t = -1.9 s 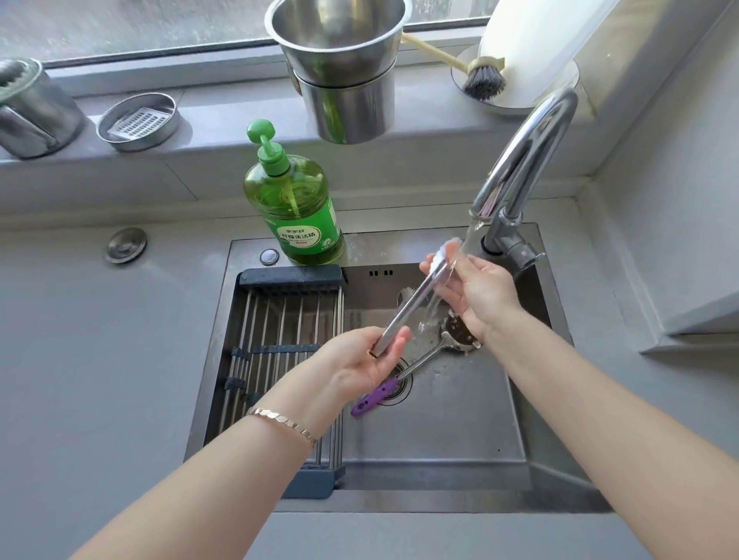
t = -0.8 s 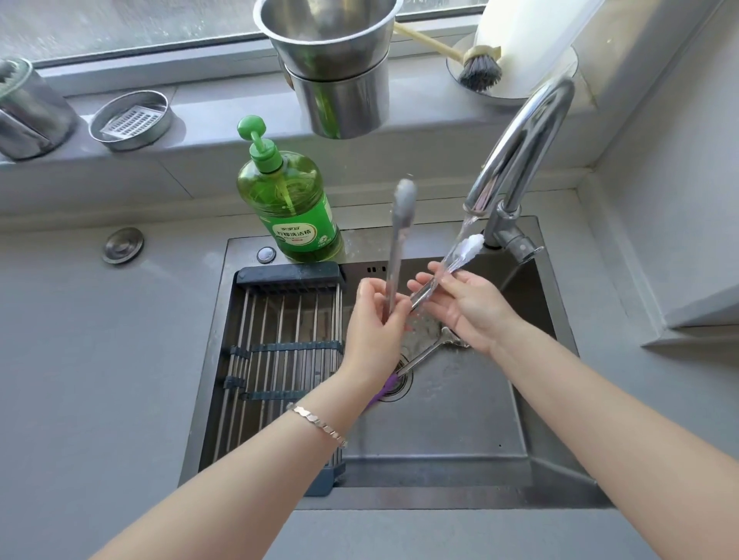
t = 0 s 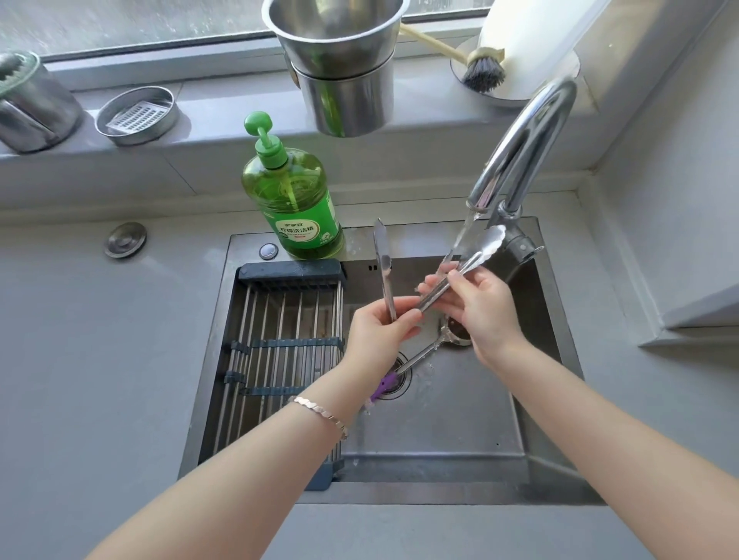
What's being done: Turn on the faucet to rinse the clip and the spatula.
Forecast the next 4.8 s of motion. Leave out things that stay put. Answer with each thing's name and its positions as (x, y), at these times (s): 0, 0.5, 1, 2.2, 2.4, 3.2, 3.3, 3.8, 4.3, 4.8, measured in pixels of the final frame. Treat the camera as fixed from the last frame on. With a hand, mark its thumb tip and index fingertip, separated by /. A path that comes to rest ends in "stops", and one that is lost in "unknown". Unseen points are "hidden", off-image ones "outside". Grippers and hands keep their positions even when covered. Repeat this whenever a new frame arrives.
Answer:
metal tongs: (418, 289) (469, 290) (420, 291) (385, 335) (374, 321) (409, 320) (414, 325) (340, 328) (339, 337) (344, 335)
steel spatula with purple handle: (417, 358) (417, 358) (417, 358) (415, 355) (413, 352) (465, 340) (463, 340) (352, 355) (345, 364) (352, 362)
left hand: (416, 312)/(421, 302) (442, 272)/(462, 319) (406, 293)/(427, 303) (380, 323)/(393, 311) (371, 321)/(383, 311) (405, 332)/(416, 333) (428, 340)/(423, 359) (365, 351)/(335, 350) (357, 362)/(322, 367) (364, 357)/(332, 369)
right hand: (450, 270)/(440, 267) (491, 292)/(484, 291) (426, 261)/(416, 273) (425, 335)/(428, 340) (422, 332)/(425, 338) (487, 308)/(479, 317) (493, 308)/(484, 316) (454, 299)/(441, 301) (395, 319)/(406, 281) (410, 288)/(417, 287)

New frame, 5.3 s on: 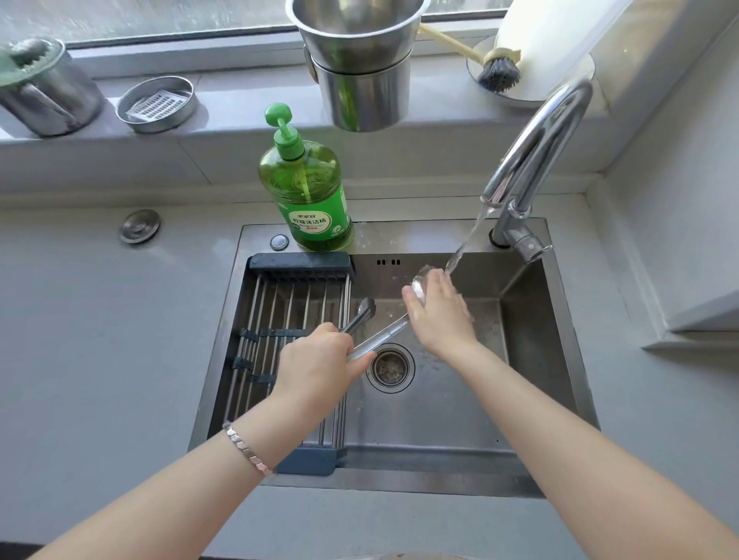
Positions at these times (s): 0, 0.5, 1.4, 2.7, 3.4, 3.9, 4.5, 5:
metal tongs: (353, 324) (393, 303) (396, 283) (298, 287) (286, 278) (361, 317) (336, 317) (341, 335)
steel spatula with purple handle: (364, 349) (407, 321) (430, 279) (352, 276) (338, 269) (391, 295) (377, 275) (407, 295)
left hand: (374, 342)/(345, 356) (409, 324)/(394, 346) (364, 222)/(379, 250) (244, 248)/(267, 259) (222, 242)/(238, 253) (293, 259)/(327, 269) (230, 284)/(292, 284) (304, 285)/(325, 305)
right hand: (406, 288)/(430, 276) (451, 263)/(495, 246) (436, 280)/(443, 311) (404, 283)/(458, 312) (425, 286)/(443, 310) (443, 287)/(472, 330) (403, 262)/(430, 256) (435, 274)/(463, 312)

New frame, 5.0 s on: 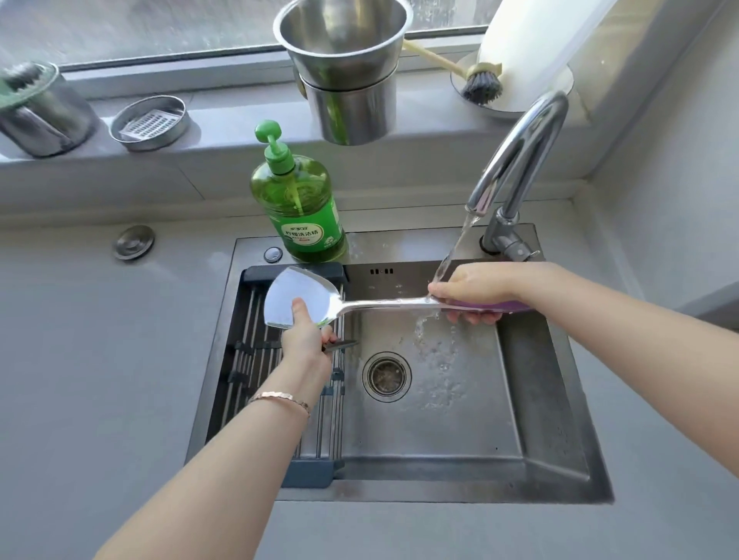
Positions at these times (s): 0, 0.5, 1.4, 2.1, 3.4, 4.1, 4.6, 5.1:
metal tongs: (335, 345) (450, 358) (413, 369) (365, 354) (413, 320) (410, 316) (361, 321) (383, 325)
steel spatula with purple handle: (398, 304) (577, 330) (542, 305) (429, 316) (444, 342) (421, 339) (413, 327) (454, 326)
left hand: (297, 296)/(318, 316) (421, 303)/(443, 324) (377, 295)/(408, 317) (371, 274)/(378, 294) (392, 264)/(394, 279) (400, 257)/(397, 277) (366, 277)/(375, 287) (362, 346)/(363, 349)
right hand: (426, 282)/(454, 319) (440, 305)/(466, 327) (409, 345)/(408, 293) (432, 318)/(415, 317) (508, 354)/(485, 347) (504, 253)/(528, 238) (423, 349)/(424, 357) (467, 345)/(469, 370)

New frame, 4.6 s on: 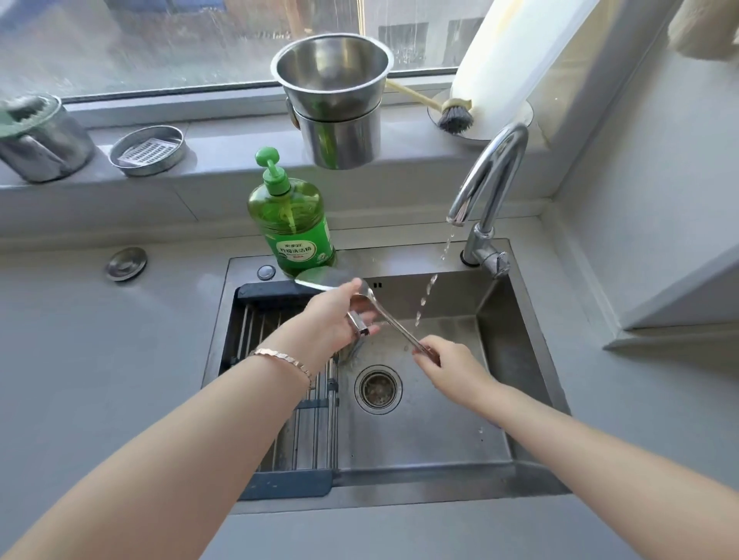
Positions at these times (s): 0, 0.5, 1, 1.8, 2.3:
metal tongs: (356, 327) (377, 330) (346, 347) (276, 403) (251, 415)
steel spatula with purple handle: (404, 331) (442, 329) (440, 375) (341, 378) (298, 392)
left hand: (360, 286)/(368, 295) (358, 350)/(359, 353) (327, 361)/(335, 363) (280, 415)/(281, 405) (235, 392)/(245, 393)
right hand: (414, 352)/(416, 359) (455, 346)/(457, 369) (451, 390)/(448, 396) (344, 385)/(336, 392) (299, 402)/(308, 387)

